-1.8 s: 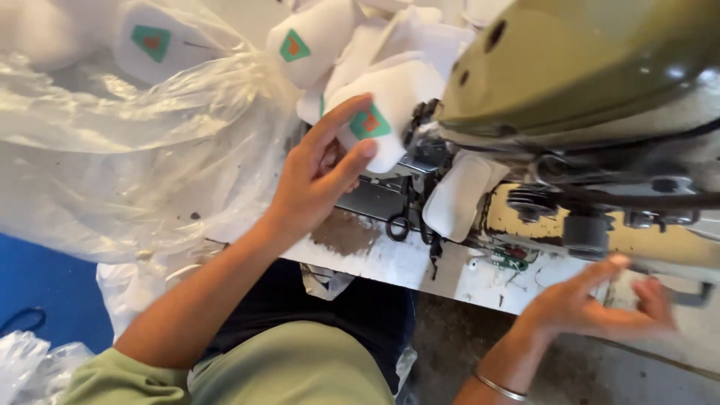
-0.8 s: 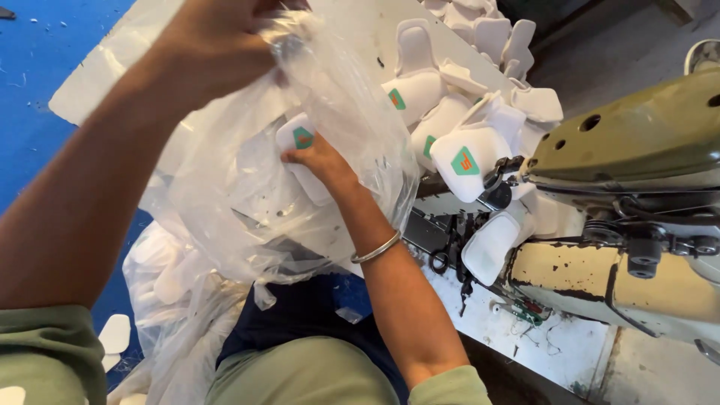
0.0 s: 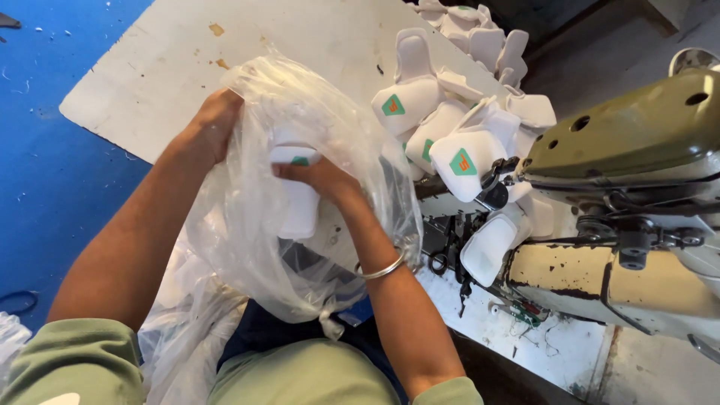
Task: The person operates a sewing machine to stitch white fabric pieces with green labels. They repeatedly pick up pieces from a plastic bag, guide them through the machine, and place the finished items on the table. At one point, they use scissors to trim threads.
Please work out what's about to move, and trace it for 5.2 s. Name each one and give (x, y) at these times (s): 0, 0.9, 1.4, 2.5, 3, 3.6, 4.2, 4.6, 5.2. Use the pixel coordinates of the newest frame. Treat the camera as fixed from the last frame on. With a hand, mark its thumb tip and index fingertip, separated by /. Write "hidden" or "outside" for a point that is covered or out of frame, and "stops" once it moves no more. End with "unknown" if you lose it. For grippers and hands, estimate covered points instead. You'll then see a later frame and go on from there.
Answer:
clear plastic bag: (298, 197) (302, 221) (286, 226) (194, 261) (63, 308) stops
white fabric piece with green label: (292, 189) (308, 255) (290, 270) (251, 327) (299, 176) (296, 159) (297, 148) (297, 148) (310, 168)
white fabric piece with green label: hidden (296, 186) (271, 203) (370, 182) (343, 103) (349, 91) stops
pile of stitched white fabric pieces: (448, 104) (448, 104) (448, 104) (448, 104) (448, 104) (448, 104) (434, 37) (437, 73) (437, 73)
left hand: (253, 86)/(270, 100) (242, 159)/(240, 149) (223, 161)/(214, 149) (119, 168)/(104, 162) unknown
right hand: (277, 170)/(282, 165) (288, 236)/(301, 210) (280, 243)/(300, 216) (290, 247)/(291, 218) (328, 146)/(340, 132) (466, 225)/(469, 214) (480, 120)/(508, 106) (494, 204)/(502, 200) (395, 301)/(393, 292)

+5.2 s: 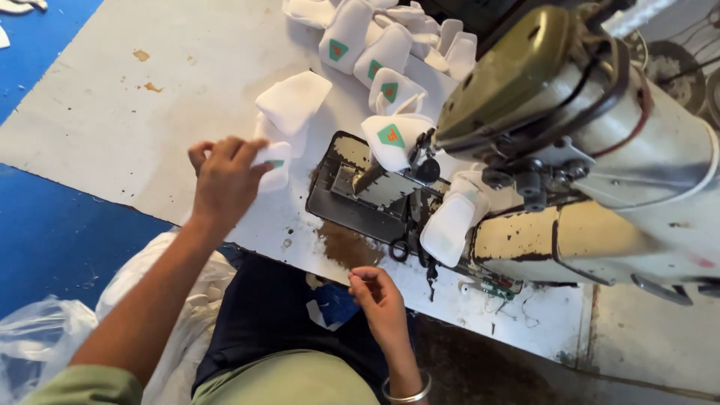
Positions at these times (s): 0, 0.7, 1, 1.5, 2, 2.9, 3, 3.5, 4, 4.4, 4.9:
white fabric piece with green label: (257, 166) (359, 263) (463, 221) (449, 212) stops
white fabric piece with green label: hidden (251, 175) (257, 169) (324, 279) (355, 250) (393, 138) (397, 136) (399, 128) (368, 116) (366, 145) (385, 132)
left hand: (278, 185)/(262, 141) (337, 282)/(348, 261) (259, 182)/(222, 151) (302, 276)/(308, 272) (355, 274)/(369, 253) (390, 189)/(403, 140) (393, 188)/(408, 137) (391, 162)/(420, 119) (392, 167)/(389, 121) (364, 177)/(364, 155) (392, 167)/(393, 139)
right hand: (357, 278)/(356, 271) (385, 280)/(384, 266) (474, 240)/(471, 233) (376, 262)/(344, 259) (383, 268)/(376, 253) (593, 264)/(620, 276) (575, 265)/(592, 272) (410, 170)/(421, 184) (414, 166)/(425, 183) (413, 162)/(421, 181) (487, 209)/(508, 204)

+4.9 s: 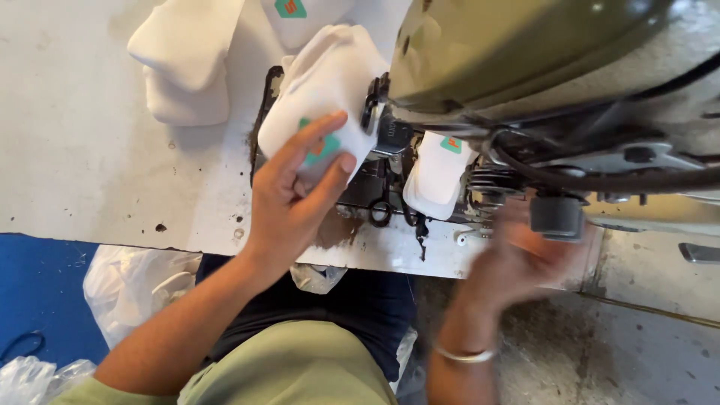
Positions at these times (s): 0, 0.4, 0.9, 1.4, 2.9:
white fabric piece with green label: (321, 113) (333, 104) stops
white fabric piece with green label: (186, 38) (186, 38) (265, 231) (314, 254) (330, 128)
left hand: (345, 163)/(337, 118) (237, 77)/(206, 36) (188, 215)/(208, 204) (303, 280)/(314, 253) (338, 191)/(354, 96)
right hand: (498, 186)/(529, 174) (636, 236)/(650, 247) (343, 225)/(309, 219) (347, 258)/(333, 248) (550, 223)/(533, 229)

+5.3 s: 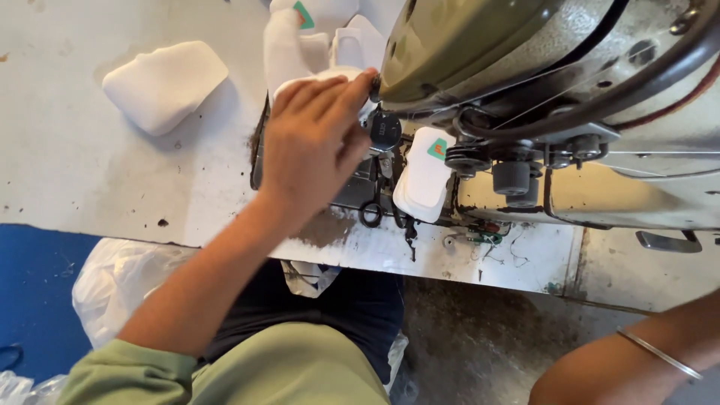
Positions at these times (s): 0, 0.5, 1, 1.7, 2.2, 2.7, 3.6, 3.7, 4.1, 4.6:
white fabric piece with green label: (315, 84) (311, 106) stops
black-handled scissors: (378, 200) (378, 200) (377, 216) (376, 236) (341, 330) (354, 330) (365, 244) (366, 235) stops
left hand: (363, 126)/(359, 74) (343, 229)/(341, 225) (392, 216)/(384, 215) (286, 307)/(283, 302) (273, 314)/(274, 303) (340, 310)/(325, 263) (308, 283)/(315, 276) (312, 259)/(317, 248) (336, 147)/(334, 132) (341, 142)/(343, 122)

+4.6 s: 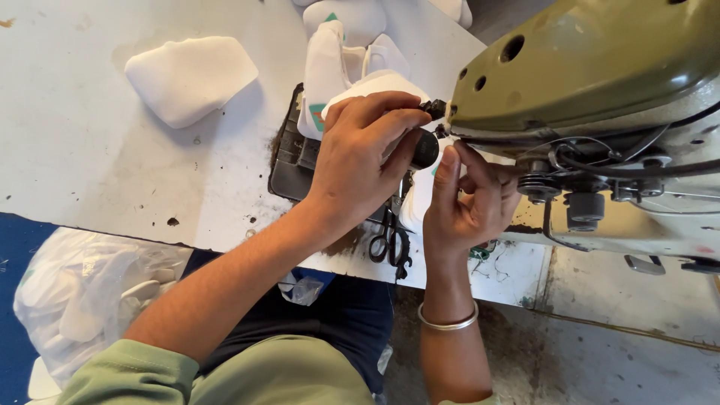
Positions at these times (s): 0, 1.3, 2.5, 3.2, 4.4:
left hand: (413, 136)/(423, 117) (400, 173)/(403, 166) (397, 134)/(403, 115) stops
right hand: (447, 153)/(459, 144) (423, 172)/(425, 160) (414, 144)/(418, 135) stops

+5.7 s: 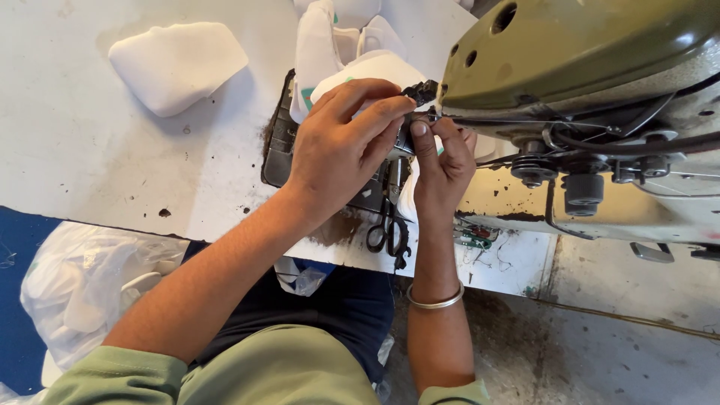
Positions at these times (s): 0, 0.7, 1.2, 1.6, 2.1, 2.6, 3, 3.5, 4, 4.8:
white fabric piece with green label: (364, 72) (364, 72) (364, 72) (364, 72) (366, 99) (356, 146) (356, 138) (357, 112) (342, 101) (342, 101)
white fabric piece with green label: (178, 66) (178, 66) (178, 66) (178, 66) (178, 66) (178, 66) (178, 66) (178, 66) (178, 66) (314, 298)
left hand: (398, 120)/(406, 102) (398, 119)/(406, 102) (404, 124)/(412, 109) (386, 165)/(384, 152) (368, 106)/(360, 59) (373, 193)/(369, 148) (375, 189)/(365, 139) (388, 145)/(379, 92) (228, 88)/(205, 55) (256, 298)/(254, 308)
right hand: (414, 127)/(415, 121) (413, 127)/(415, 120) (417, 130)/(423, 119) (409, 142)/(427, 128) (429, 187)/(432, 176) (432, 149)/(434, 152) (434, 123)/(448, 138) (625, 230)/(649, 239) (599, 272)/(611, 283) (386, 300)/(363, 279)

